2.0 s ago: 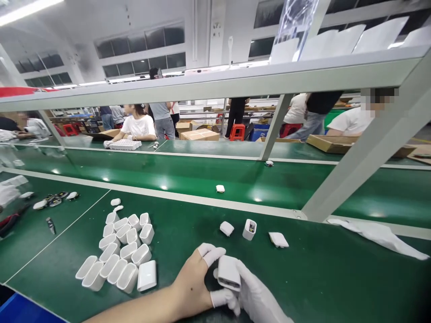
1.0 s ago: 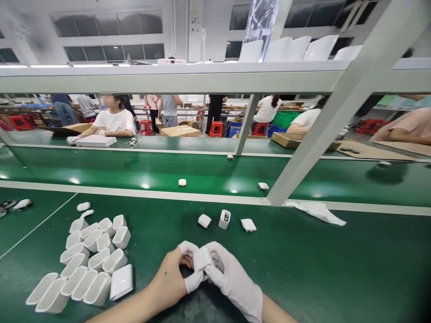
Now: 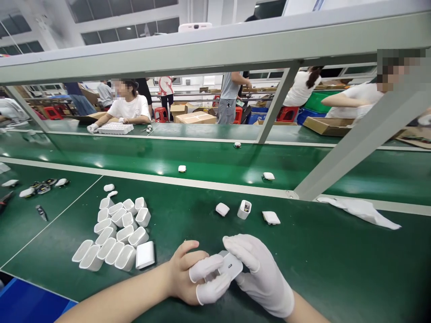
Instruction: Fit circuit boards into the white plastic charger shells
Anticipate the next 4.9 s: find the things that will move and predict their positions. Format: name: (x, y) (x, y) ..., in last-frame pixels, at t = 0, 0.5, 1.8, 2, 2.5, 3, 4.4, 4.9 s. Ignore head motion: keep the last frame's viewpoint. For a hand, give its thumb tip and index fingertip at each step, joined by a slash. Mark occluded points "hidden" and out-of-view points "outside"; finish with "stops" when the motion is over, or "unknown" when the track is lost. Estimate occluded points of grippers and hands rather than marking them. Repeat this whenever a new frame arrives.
white charger shell with fitted board: (230, 266) (218, 176) (205, 172) stops
white plastic charger shell: (143, 216) hidden (215, 243) (217, 247) stops
circuit board with white plug cap: (269, 177) (269, 177) (238, 244) (237, 243) (237, 236) (236, 239) (230, 243) (231, 248)
left hand: (216, 283)/(218, 278) (167, 223)/(164, 213) (216, 257)/(216, 232) (219, 262)/(219, 236) (217, 261)/(218, 237) (218, 261)/(217, 239) (219, 265)/(218, 233) (220, 260)/(213, 248)
right hand: (231, 257)/(225, 242) (216, 175)/(219, 178) (236, 225)/(225, 231) (236, 225)/(229, 238) (240, 223)/(234, 243) (236, 227)/(243, 248) (233, 232)/(229, 235) (223, 250)/(222, 242)

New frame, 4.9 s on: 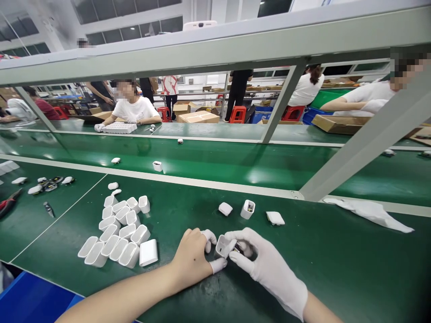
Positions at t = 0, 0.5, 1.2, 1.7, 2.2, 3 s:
circuit board with white plug cap: (235, 247) (232, 237) (232, 240) (226, 249) stops
left hand: (222, 260)/(216, 248) (225, 266)/(224, 240) (226, 268)/(224, 243) (228, 268)/(225, 244) (227, 268)/(224, 247) (225, 269)/(221, 249)
right hand: (226, 249)/(225, 241) (233, 236)/(226, 228) (235, 232)/(224, 225) (226, 257)/(222, 232) (226, 256)/(219, 236) (228, 257)/(221, 239)

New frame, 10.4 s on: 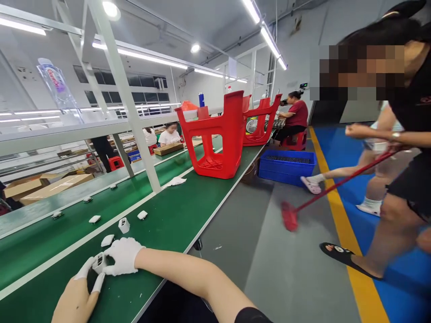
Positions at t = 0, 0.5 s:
right hand: (99, 273)/(108, 260) (101, 272)/(98, 251)

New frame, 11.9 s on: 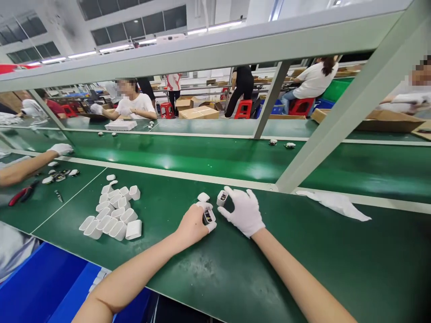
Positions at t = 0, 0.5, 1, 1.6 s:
white plastic charger shell: (209, 216) (200, 204) (200, 206) (202, 211)
white charger shell with fitted board: (222, 198) (223, 206) stops
left hand: (215, 225)/(213, 204) (194, 197)/(204, 200) (192, 198)/(203, 197) (193, 200)/(203, 201)
right hand: (223, 205)/(225, 189) (229, 199)/(220, 200) (230, 198)/(221, 199) (232, 199)/(221, 203)

